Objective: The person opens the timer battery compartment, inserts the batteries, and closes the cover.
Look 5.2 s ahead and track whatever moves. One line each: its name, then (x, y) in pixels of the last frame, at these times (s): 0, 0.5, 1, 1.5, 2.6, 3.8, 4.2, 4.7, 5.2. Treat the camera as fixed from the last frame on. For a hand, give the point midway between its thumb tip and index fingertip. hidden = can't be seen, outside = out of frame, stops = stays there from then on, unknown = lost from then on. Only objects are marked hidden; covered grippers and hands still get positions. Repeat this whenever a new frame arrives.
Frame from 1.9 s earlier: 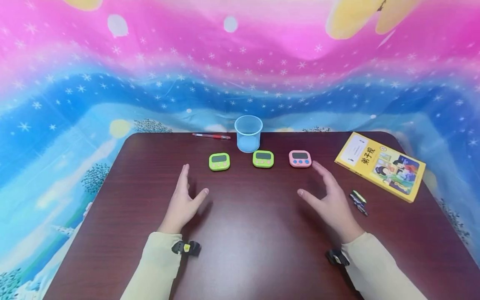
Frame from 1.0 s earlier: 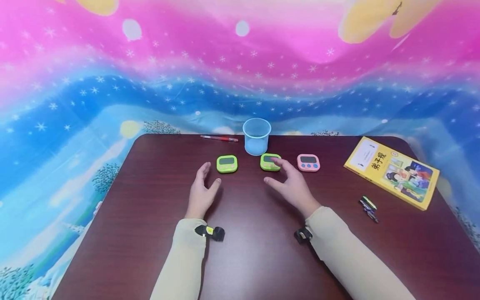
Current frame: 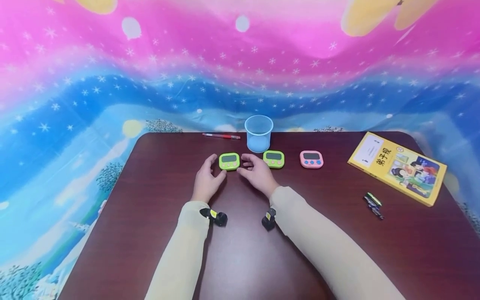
green digital timer: (229, 162) (229, 164) (234, 170) (242, 184) (275, 212) (279, 218) stops
left hand: (222, 163) (227, 163) (233, 169) (242, 184) (276, 213) (284, 221) stops
right hand: (242, 162) (238, 164) (245, 172) (254, 185) (286, 213) (282, 221) (283, 218) (282, 220) (280, 221)

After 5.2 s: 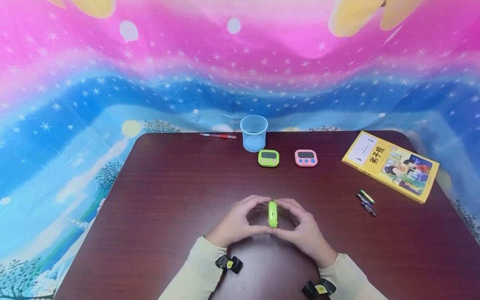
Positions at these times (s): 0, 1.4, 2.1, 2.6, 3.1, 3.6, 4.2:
green digital timer: (273, 214) (271, 212) (274, 211) (268, 225) (269, 230) (268, 211) (272, 210)
green battery cover: hidden hidden (273, 219) (271, 233) (274, 237) (276, 214) (281, 210)
left hand: (275, 216) (271, 213) (269, 212) (266, 214) (267, 224) (264, 208) (270, 211)
right hand: (273, 217) (277, 216) (281, 212) (276, 224) (276, 228) (286, 210) (279, 211)

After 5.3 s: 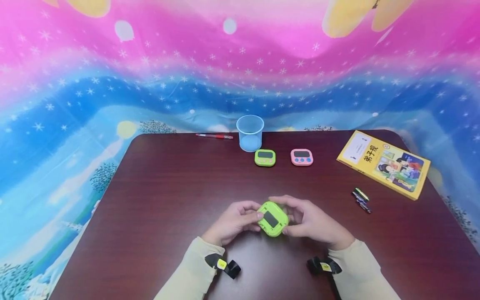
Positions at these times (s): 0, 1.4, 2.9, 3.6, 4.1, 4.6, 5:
green digital timer: (272, 219) (268, 207) (267, 211) stops
green battery cover: (277, 212) (268, 199) (267, 201) (265, 202) (268, 205) (278, 198) (291, 200)
left hand: (268, 216) (267, 212) (269, 202) stops
right hand: (277, 216) (274, 199) (270, 204) (274, 201) (275, 206) (284, 201) (298, 203)

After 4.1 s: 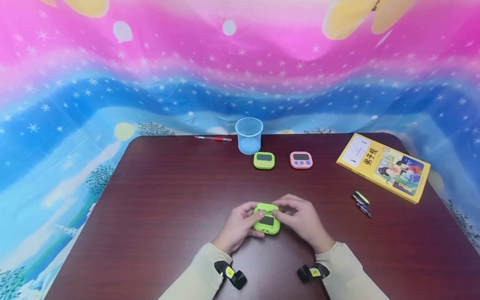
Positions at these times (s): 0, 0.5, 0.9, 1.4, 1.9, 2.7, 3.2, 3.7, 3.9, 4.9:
green battery cover: (267, 208) (278, 201) (291, 203) (301, 212) stops
green and yellow battery: (362, 197) (362, 197) (362, 197) (362, 197) (362, 197) (362, 197) (362, 197) (362, 197) (361, 196) (365, 185)
right hand: (274, 210) (284, 205) (298, 206) (308, 215) (310, 216) (341, 197) (374, 194) (374, 199) (373, 200) (372, 192)

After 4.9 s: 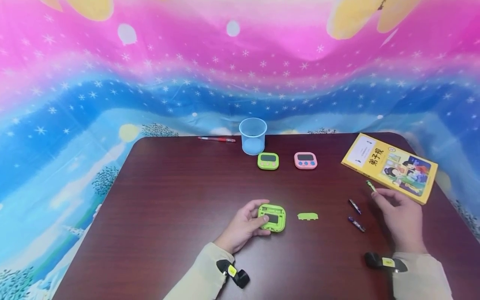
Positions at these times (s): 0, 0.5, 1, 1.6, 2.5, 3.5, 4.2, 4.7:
green and yellow battery: (371, 186) (350, 186) (302, 192) (286, 199) (270, 212) (271, 215) (270, 213) (269, 211)
right hand: (378, 192) (358, 192) (309, 198) (294, 205) (280, 215) (283, 215) (286, 210) (325, 184)

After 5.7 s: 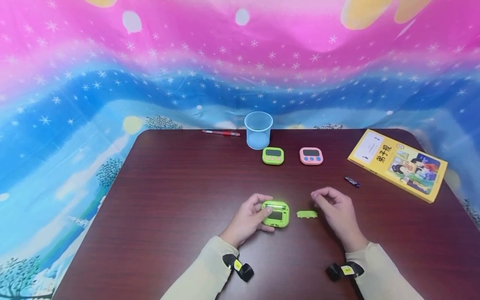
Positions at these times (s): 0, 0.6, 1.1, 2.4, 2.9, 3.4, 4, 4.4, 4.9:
green digital timer: (276, 214) (276, 214) (276, 214) (276, 214) (275, 214) (276, 214) (274, 212) (270, 206) (272, 208)
green battery cover: (307, 214) (307, 214) (307, 214) (302, 210) (290, 201) (275, 204) (273, 203) stops
left hand: (276, 205) (277, 206) (276, 205) (277, 206) (278, 206) (278, 206) (275, 201) stops
right hand: (317, 194) (333, 172) (315, 201) (312, 214) (300, 205) (286, 206) (282, 202) stops

